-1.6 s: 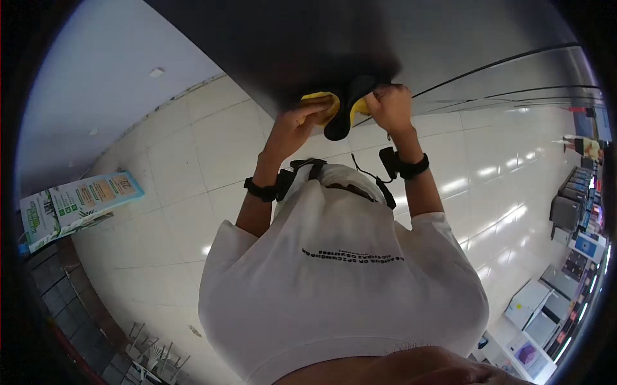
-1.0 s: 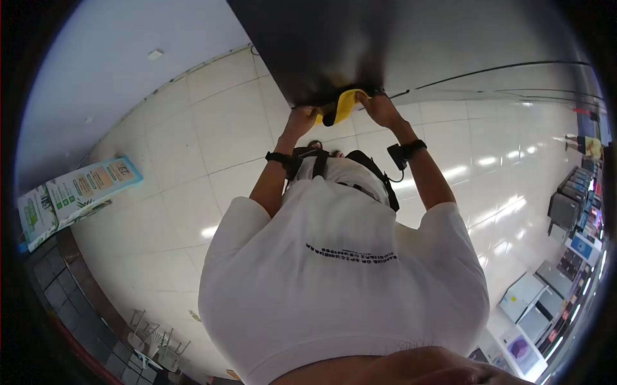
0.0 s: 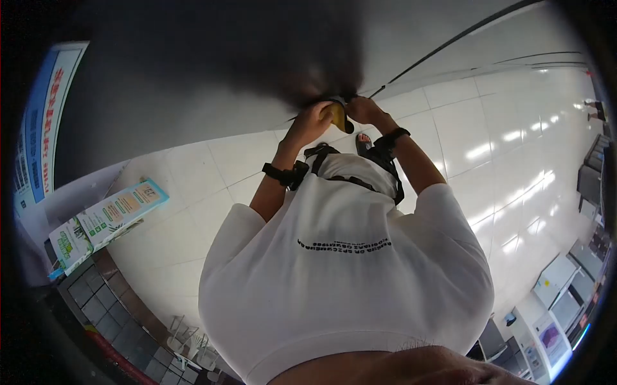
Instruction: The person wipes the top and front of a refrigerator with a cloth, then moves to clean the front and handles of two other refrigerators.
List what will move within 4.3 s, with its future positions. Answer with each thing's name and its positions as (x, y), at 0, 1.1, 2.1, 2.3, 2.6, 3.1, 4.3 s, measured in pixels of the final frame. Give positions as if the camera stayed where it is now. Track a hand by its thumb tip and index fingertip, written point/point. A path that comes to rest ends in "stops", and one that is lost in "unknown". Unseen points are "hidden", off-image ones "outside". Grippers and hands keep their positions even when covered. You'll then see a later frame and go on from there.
yellow and gray cleaning cloth: (339, 113) (406, 81) (396, 87) (424, 80) (400, 72) (425, 83) (368, 91)
left hand: (332, 112)/(331, 105) (381, 83)/(384, 69) (380, 112)/(368, 89) (381, 106)/(368, 80) (389, 108)/(378, 82) (408, 122)/(408, 84) (312, 107)/(298, 93)
right hand: (342, 107)/(351, 112) (419, 71)/(418, 63) (418, 68)/(429, 61) (464, 49)/(482, 46) (394, 69)/(410, 52) (414, 73)/(445, 57) (412, 73)/(424, 54)

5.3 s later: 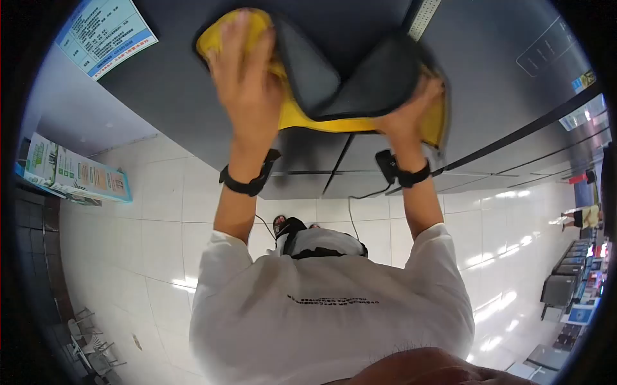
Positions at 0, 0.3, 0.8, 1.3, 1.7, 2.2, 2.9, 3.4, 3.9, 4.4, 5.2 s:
yellow and gray cleaning cloth: (330, 91) (285, 119) (337, 87) (270, 111) (249, 131) (216, 136) (205, 143) (239, 148) (260, 147) (299, 147) (308, 150)
left hand: (255, 72)/(271, 36) (229, 115)/(202, 84) (297, 130)/(270, 96) (264, 141)/(255, 123) (211, 122)/(249, 106) (187, 130)/(210, 113) (179, 140)/(185, 129) (199, 145)/(192, 140) (223, 144)/(227, 146) (271, 152)/(272, 150) (284, 163)/(279, 153)
right hand: (366, 97)/(385, 67) (346, 120)/(342, 98) (335, 61)/(374, 17) (270, 89)/(271, 61) (251, 122)/(250, 98) (221, 140)/(219, 134) (214, 171)/(209, 147) (264, 151)/(259, 147) (298, 155)/(295, 148) (318, 159)/(327, 150) (327, 159)/(335, 148)

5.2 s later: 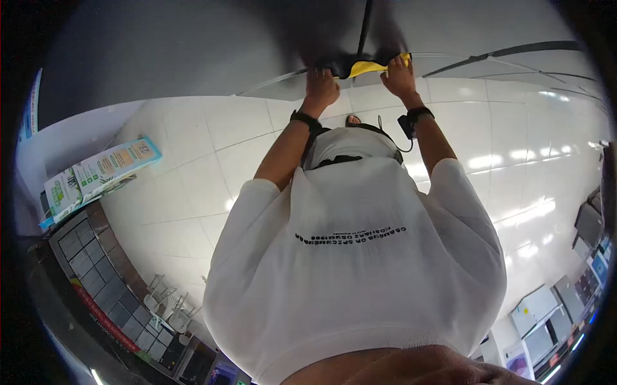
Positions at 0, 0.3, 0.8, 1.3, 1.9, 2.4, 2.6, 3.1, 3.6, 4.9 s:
yellow and gray cleaning cloth: (361, 65) (368, 66) (367, 71) (374, 75) (396, 125) (415, 124) (431, 114) (412, 106) (392, 103) (393, 106)
dark gray lower refrigerator door: (376, 77) (376, 77) (392, 62) (397, 60) (409, 79) (419, 76) (415, 80) (423, 77) (407, 73) (410, 74)
left hand: (336, 84)/(326, 72) (347, 83)/(337, 69) (346, 80)/(337, 67) (358, 78)/(349, 63) (382, 129)/(379, 113) (416, 116)/(403, 122) (424, 113)/(419, 106) (417, 139)/(414, 120) (414, 116)/(400, 105) (397, 140)/(395, 117)
right hand: (384, 73)/(391, 60) (382, 72)/(393, 58) (376, 73)/(388, 58) (387, 84)/(395, 72) (397, 112)/(407, 97) (415, 103)/(418, 92) (424, 89)/(425, 76) (414, 109)/(417, 105) (407, 99)/(408, 94) (399, 114)/(405, 110)

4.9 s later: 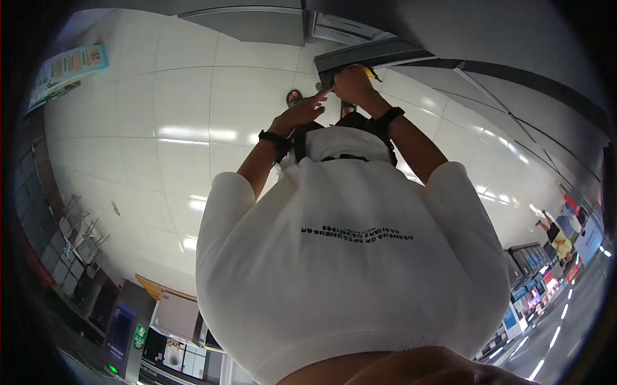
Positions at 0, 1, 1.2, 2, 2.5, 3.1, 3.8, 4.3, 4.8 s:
yellow and gray cleaning cloth: (335, 77) (354, 74) (332, 73) (379, 64) (365, 66) (390, 75) (359, 68) (381, 64) (358, 68)
left hand: (325, 109)/(333, 87) (356, 97)/(357, 71) (326, 105)/(324, 82) (369, 80)/(370, 69) (343, 105)/(334, 85) (363, 109)/(354, 72) (328, 81)/(329, 70) (361, 90)/(371, 72) (327, 89)/(339, 75)
right hand: (338, 85)/(345, 84) (364, 71)/(372, 70) (333, 77)/(338, 76) (438, 64)/(427, 59) (349, 85)/(353, 83) (400, 78)/(390, 75) (390, 68)/(385, 72) (408, 67)/(411, 65) (375, 72)/(381, 65)

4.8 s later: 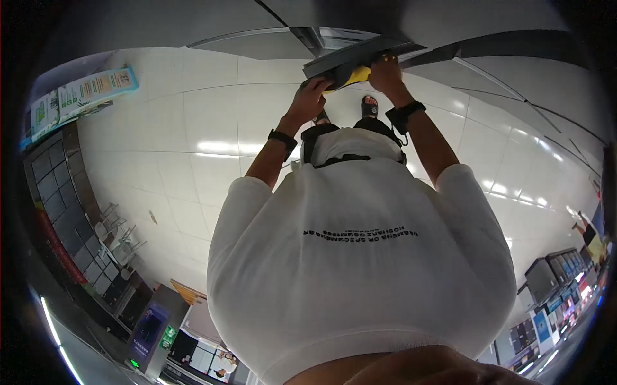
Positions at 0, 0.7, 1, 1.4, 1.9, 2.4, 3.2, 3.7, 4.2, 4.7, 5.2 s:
yellow and gray cleaning cloth: (352, 73) (396, 59) (363, 70) (371, 69) (388, 66) (357, 68) (341, 72) (352, 81) (334, 83) (337, 60) (355, 58)
dark gray lower refrigerator door: (359, 55) (364, 60) (374, 60) (380, 60) (370, 61) (361, 54) (359, 56) (359, 63) (358, 52) (348, 52) (358, 56)
left hand: (324, 97)/(333, 82) (384, 76)/(390, 67) (341, 89)/(344, 79) (344, 88)/(346, 78) (364, 83)/(369, 72) (330, 81)/(336, 72) (326, 84)/(331, 78) (333, 95)/(330, 86) (320, 64)/(330, 71) (321, 42)/(321, 46) (338, 47)/(337, 48)
right hand: (371, 74)/(377, 66) (412, 68)/(420, 58) (389, 74)/(398, 68) (401, 78)/(401, 63) (413, 74)/(420, 61) (380, 83)/(388, 67) (348, 85)/(346, 69) (368, 84)/(370, 77) (354, 61)/(363, 64) (353, 58)/(359, 55) (377, 65)/(382, 58)

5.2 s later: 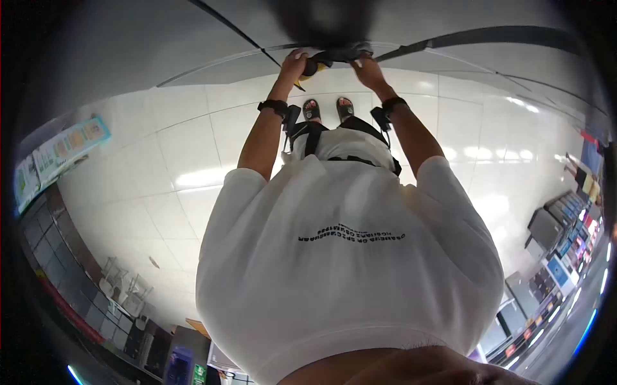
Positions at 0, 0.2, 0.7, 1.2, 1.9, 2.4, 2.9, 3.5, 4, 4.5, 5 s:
yellow and gray cleaning cloth: (326, 60) (387, 66) (326, 59) (381, 52) (401, 45) (388, 49) (386, 49) (383, 57) (374, 61) (385, 59) (299, 66)
left hand: (307, 52)/(305, 52) (367, 77)/(360, 65) (302, 65)/(292, 63) (349, 43)/(344, 47) (388, 48)/(380, 38) (379, 64)/(373, 51) (385, 62)/(375, 46) (358, 49)/(342, 35) (359, 57)/(343, 46) (381, 63)/(362, 48) (276, 71)/(264, 65)
right hand: (349, 62)/(352, 54) (407, 67)/(409, 63) (359, 54)/(361, 53) (403, 55)/(402, 48) (418, 33)/(409, 18) (406, 28)/(391, 28) (390, 36)/(384, 30) (402, 64)/(396, 50) (392, 70)/(392, 49) (401, 73)/(394, 52) (330, 78)/(314, 56)

